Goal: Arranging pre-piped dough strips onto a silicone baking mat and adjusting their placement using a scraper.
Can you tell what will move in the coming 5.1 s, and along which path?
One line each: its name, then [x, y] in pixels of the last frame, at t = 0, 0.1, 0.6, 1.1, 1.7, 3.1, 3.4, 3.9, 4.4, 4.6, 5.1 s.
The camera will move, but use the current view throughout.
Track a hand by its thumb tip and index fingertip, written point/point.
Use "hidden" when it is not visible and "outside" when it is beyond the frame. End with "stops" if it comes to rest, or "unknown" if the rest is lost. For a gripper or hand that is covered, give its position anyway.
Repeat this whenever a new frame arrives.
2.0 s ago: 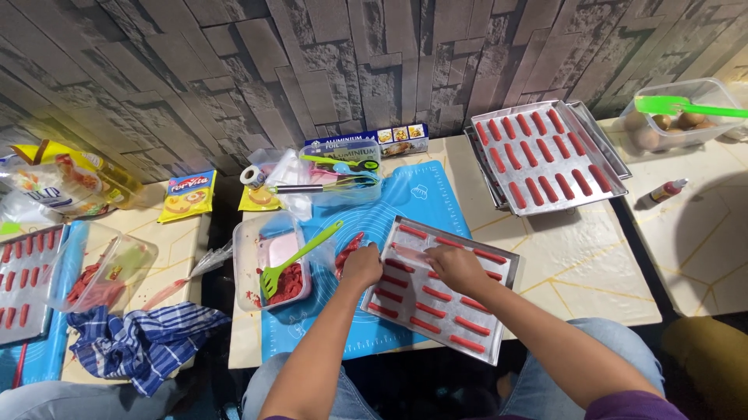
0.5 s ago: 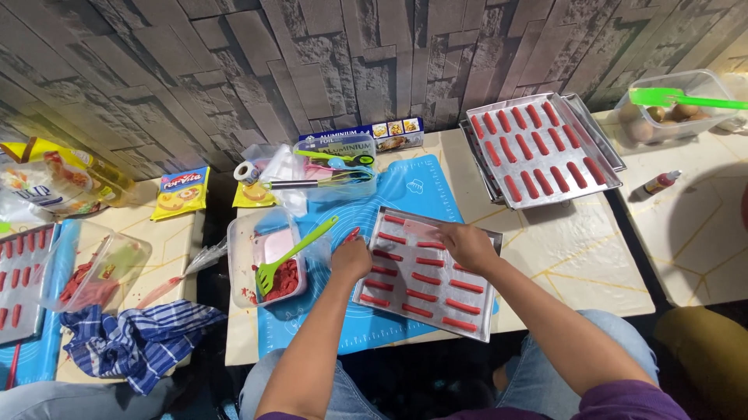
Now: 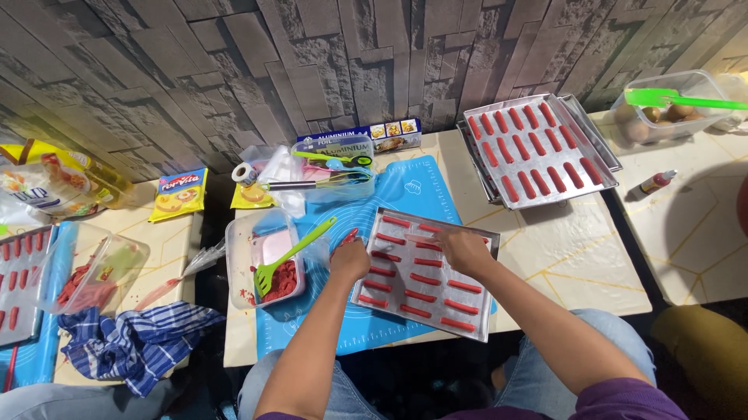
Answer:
pink plastic dough scraper: [425, 239] [424, 240] [427, 228] [456, 242] [444, 245] [448, 245] [448, 248] [449, 251] [438, 251] [437, 254] [439, 246]
right hand: [441, 245]/[436, 243] [439, 246]/[435, 244] [443, 238]/[440, 231] [470, 249]/[471, 245] [460, 250]/[456, 246] [466, 251]/[463, 248] [464, 253]/[463, 250] [465, 258]/[460, 254] [455, 257]/[449, 253] [455, 258]/[450, 255] [457, 253]/[452, 249]

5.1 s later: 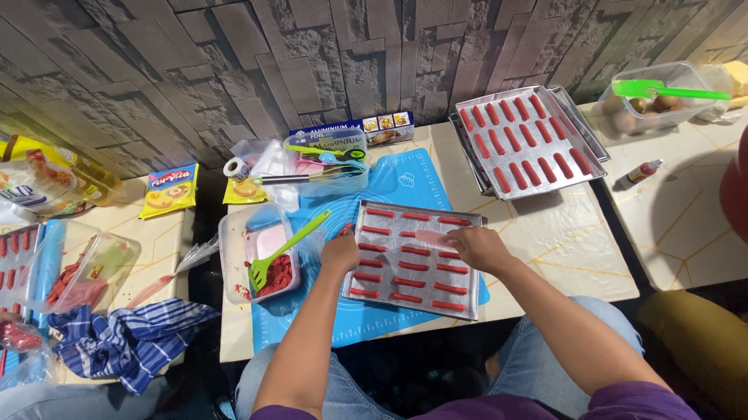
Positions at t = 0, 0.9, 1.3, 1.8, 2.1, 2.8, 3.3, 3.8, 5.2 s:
metal baking tray with red dough strips: [414, 260] [414, 259] [416, 259] [434, 262] stops
pink plastic dough scraper: [434, 238] [434, 238] [436, 243] [402, 240] [390, 237] [393, 233] [386, 249] stops
left hand: [351, 248]/[350, 240] [351, 247]/[350, 239] [353, 249]/[352, 243] [374, 264]/[373, 249] [365, 264]/[364, 257] [364, 264]/[363, 266] [362, 278]/[364, 270] [364, 276]/[366, 269] [372, 274]/[370, 271]
right hand: [452, 244]/[446, 241] [450, 243]/[448, 240] [454, 246]/[447, 243] [421, 242]/[418, 240] [405, 242]/[406, 240] [408, 238]/[408, 234] [402, 252]/[399, 250] [403, 246]/[403, 243] [407, 249]/[403, 244]

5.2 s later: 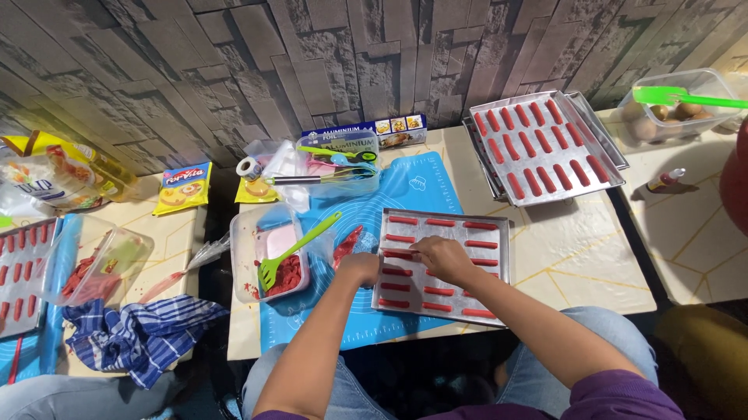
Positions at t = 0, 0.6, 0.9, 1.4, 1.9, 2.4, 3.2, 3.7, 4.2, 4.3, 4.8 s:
metal baking tray with red dough strips: [443, 267] [440, 264] [435, 255] stops
pink plastic dough scraper: [399, 250] [459, 195] [492, 183] [481, 215] [461, 247] [460, 246] [461, 251] [461, 251] [459, 245] [456, 248] [431, 255]
left hand: [381, 279]/[379, 276] [382, 267]/[374, 257] [373, 260]/[367, 251] [370, 265]/[366, 259] [366, 282]/[365, 279] [368, 274]/[367, 276] [369, 264]/[363, 262] [369, 262]/[362, 261] [368, 266]/[363, 260] [367, 267]/[362, 261] [365, 274]/[364, 258]
right hand: [416, 255]/[412, 249] [473, 214]/[477, 211] [506, 196]/[505, 196] [498, 229]/[497, 214] [482, 249]/[470, 243] [479, 248]/[470, 242] [477, 253]/[469, 254] [479, 255]/[470, 256] [478, 248]/[472, 246] [471, 251]/[468, 248] [450, 260]/[436, 255]

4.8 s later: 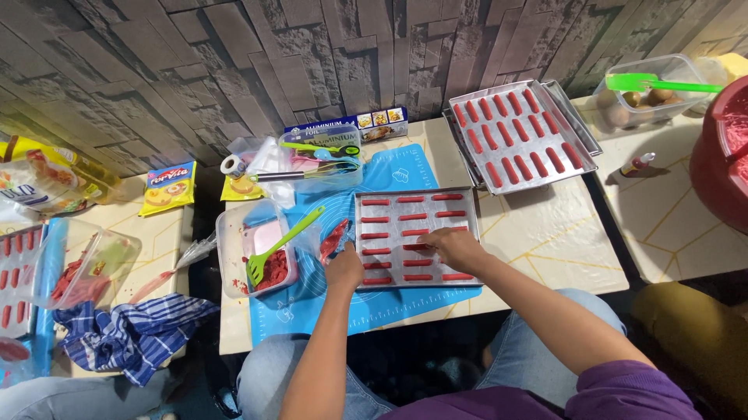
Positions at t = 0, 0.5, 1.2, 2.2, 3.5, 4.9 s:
pink plastic dough scraper: [415, 243] [415, 242] [383, 256] [380, 255] [394, 232] [405, 251]
left hand: [352, 264]/[350, 248] [354, 263]/[353, 251] [362, 266]/[363, 260] [359, 270]/[358, 263] [356, 269]/[358, 266] [361, 266]/[353, 261]
right hand: [433, 246]/[420, 242] [435, 245]/[421, 242] [401, 257]/[395, 254] [397, 254]/[385, 249] [411, 239]/[403, 227] [423, 253]/[414, 252]

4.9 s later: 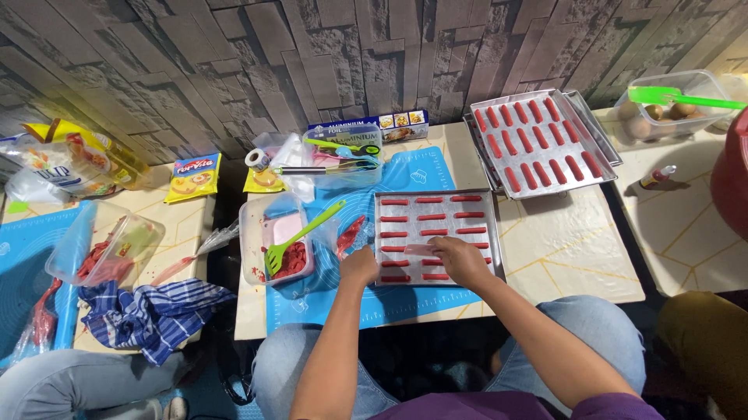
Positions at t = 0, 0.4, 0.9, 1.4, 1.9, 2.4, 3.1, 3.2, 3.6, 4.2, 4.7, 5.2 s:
metal baking tray with red dough strips: [436, 238] [436, 237] [435, 237] [427, 237] [422, 229] stops
pink plastic dough scraper: [422, 249] [416, 258] [415, 258] [450, 237] [452, 253] [454, 244] [451, 245] [451, 245] [447, 244] [450, 244] [452, 252] [454, 258]
right hand: [440, 251]/[430, 250] [431, 255]/[420, 256] [432, 256]/[423, 258] [462, 243]/[456, 228] [471, 251]/[457, 250] [471, 243]/[460, 242] [470, 247]/[454, 245] [469, 246]/[454, 244] [465, 244]/[450, 243] [468, 245]/[454, 244] [472, 251]/[462, 251] [473, 257]/[460, 258]

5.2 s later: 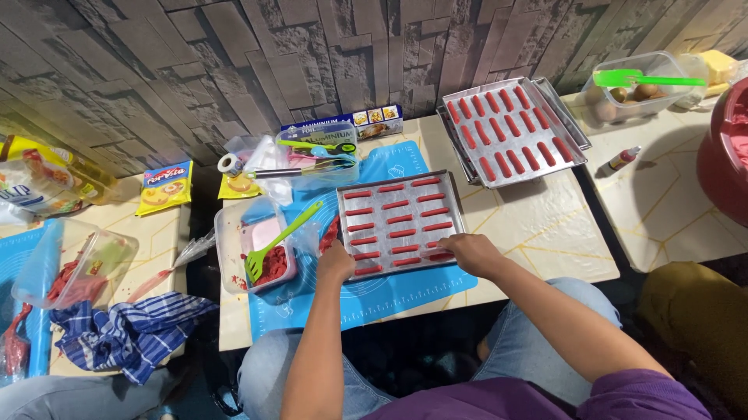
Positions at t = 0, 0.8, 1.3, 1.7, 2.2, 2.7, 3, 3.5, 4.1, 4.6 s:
pink plastic dough scraper: [434, 251] [424, 249] [400, 257] [402, 257] [375, 262] [363, 262] [362, 265] [365, 264] [427, 189] [386, 213]
left hand: [352, 256]/[341, 248] [351, 255]/[340, 244] [349, 256]/[341, 244] [350, 256]/[341, 244] [342, 255]/[345, 256] [345, 256]/[346, 255] [345, 256]/[345, 256] [345, 256]/[344, 249] [362, 282]/[364, 274] [351, 248]/[346, 244]
right hand: [452, 249]/[439, 250] [439, 247]/[430, 249] [413, 255]/[404, 256] [417, 256]/[406, 257] [392, 258]/[387, 260] [379, 263]/[372, 264] [377, 264]/[372, 266] [379, 263]/[375, 266] [428, 200]/[439, 200] [391, 225]/[399, 222]

